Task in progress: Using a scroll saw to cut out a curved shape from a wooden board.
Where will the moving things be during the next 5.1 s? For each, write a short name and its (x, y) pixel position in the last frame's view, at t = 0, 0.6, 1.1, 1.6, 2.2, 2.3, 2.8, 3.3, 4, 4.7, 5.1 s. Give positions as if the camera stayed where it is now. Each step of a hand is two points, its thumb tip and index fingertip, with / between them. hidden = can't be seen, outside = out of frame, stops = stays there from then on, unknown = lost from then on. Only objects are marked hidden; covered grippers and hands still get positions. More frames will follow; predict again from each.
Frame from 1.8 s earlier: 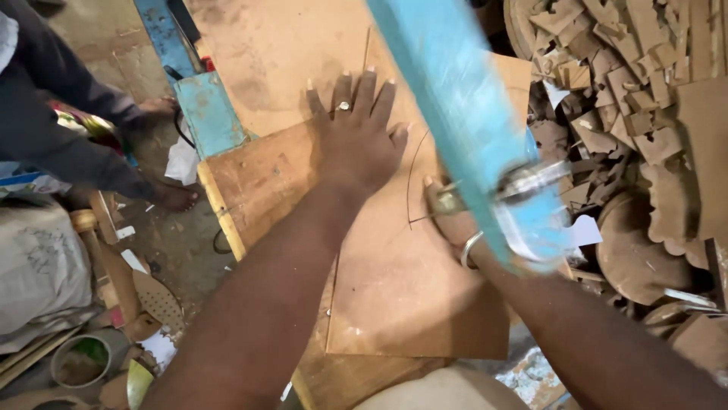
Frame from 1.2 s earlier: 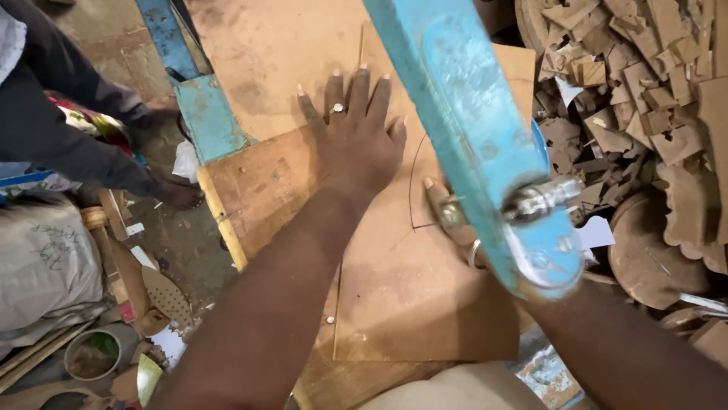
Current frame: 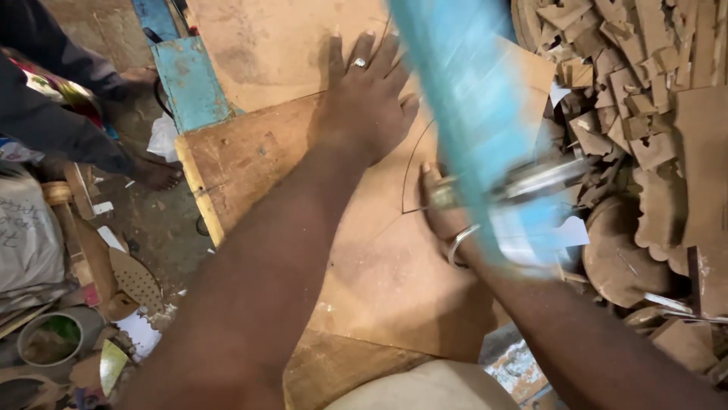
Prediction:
thin wooden board with curved cut: (432, 182) (423, 179) (413, 174) (415, 172) (421, 172) (421, 171) (431, 166) (430, 169) (433, 168) (436, 171) (440, 171)
left hand: (412, 98)/(403, 53) (354, 242)/(341, 197) (342, 248)/(323, 201) (344, 242)/(328, 193) (348, 238)/(331, 191) (349, 236)/(332, 189) (349, 235)/(334, 186) (352, 233)/(334, 184) (353, 229)/(336, 180) (352, 226)/(335, 173) (352, 220)/(335, 169)

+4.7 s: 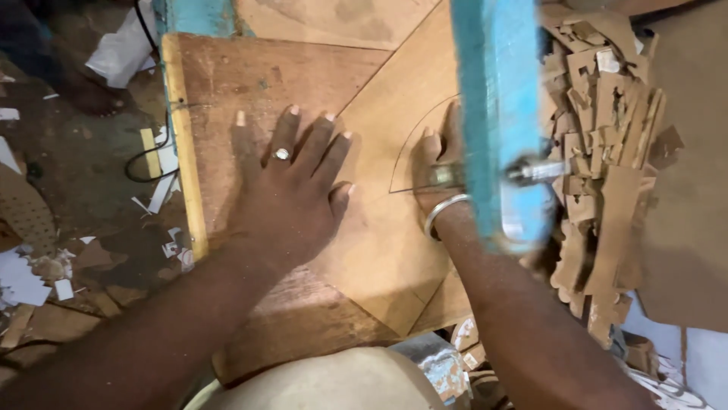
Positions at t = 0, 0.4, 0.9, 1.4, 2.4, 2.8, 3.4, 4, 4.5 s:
thin wooden board with curved cut: (435, 162) (438, 162) (438, 160) (439, 161) (443, 166) (444, 165) (447, 168) (451, 175) (455, 171)
left hand: (348, 189)/(345, 133) (350, 183)/(346, 128) (350, 176)/(346, 120) (349, 173)/(346, 116) (350, 164)/(349, 107) (352, 157)/(349, 99) (353, 152)/(351, 93) (362, 149)/(362, 91) (370, 147)/(370, 90)
right hand: (429, 134)/(458, 104) (431, 133)/(461, 99) (431, 132)/(466, 100) (432, 132)/(462, 100) (436, 134)/(466, 103) (434, 132)/(468, 101) (436, 130)/(472, 103) (445, 136)/(478, 111) (454, 128)/(481, 109)

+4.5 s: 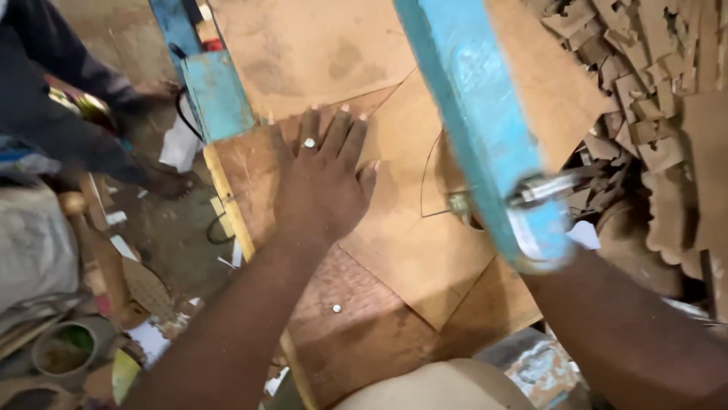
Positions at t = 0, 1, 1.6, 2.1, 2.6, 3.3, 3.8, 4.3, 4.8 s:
thin wooden board with curved cut: (464, 162) (465, 163) (468, 165) (473, 164) (470, 164) (474, 168) (474, 166) (461, 141) (467, 139)
left hand: (373, 166)/(358, 117) (378, 157)/(363, 107) (377, 156)/(360, 110) (376, 152)/(361, 107) (374, 150)/(360, 104) (374, 147)/(361, 102) (373, 143)/(361, 96) (377, 148)/(364, 98) (387, 145)/(364, 95)
right hand: (451, 121)/(478, 92) (460, 176)/(450, 157) (469, 162)/(438, 139) (513, 163)/(455, 133) (545, 155)/(483, 138) (522, 133)/(475, 140) (438, 181)/(499, 136) (438, 147)/(464, 96) (422, 163)/(446, 119)

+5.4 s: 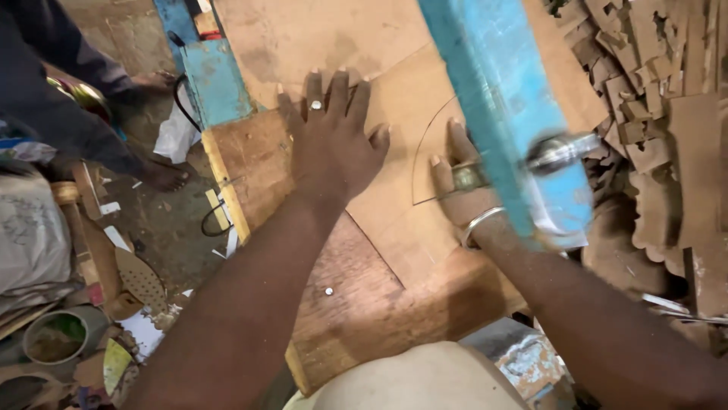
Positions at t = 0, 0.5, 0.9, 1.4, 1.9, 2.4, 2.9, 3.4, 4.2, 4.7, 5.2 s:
thin wooden board with curved cut: (457, 139) (461, 139) (465, 141) (464, 147) (462, 151) (465, 152) (467, 147) (466, 152) (460, 151) (453, 150) (447, 153)
left hand: (381, 129)/(359, 80) (385, 125)/(362, 74) (388, 123)/(366, 68) (386, 120)/(364, 69) (386, 119)/(366, 65) (387, 113)/(369, 61) (388, 111)/(368, 60) (387, 109)/(368, 59) (386, 106)/(366, 58) (383, 103)/(363, 54) (380, 99)/(359, 50)
right hand: (454, 186)/(470, 156) (452, 183)/(468, 156) (443, 166)/(463, 133) (442, 161)/(462, 129) (453, 171)/(476, 133) (457, 162)/(480, 124) (469, 159)/(486, 133) (449, 158)/(477, 118) (435, 164)/(463, 127) (430, 161)/(458, 126) (425, 165)/(451, 130)

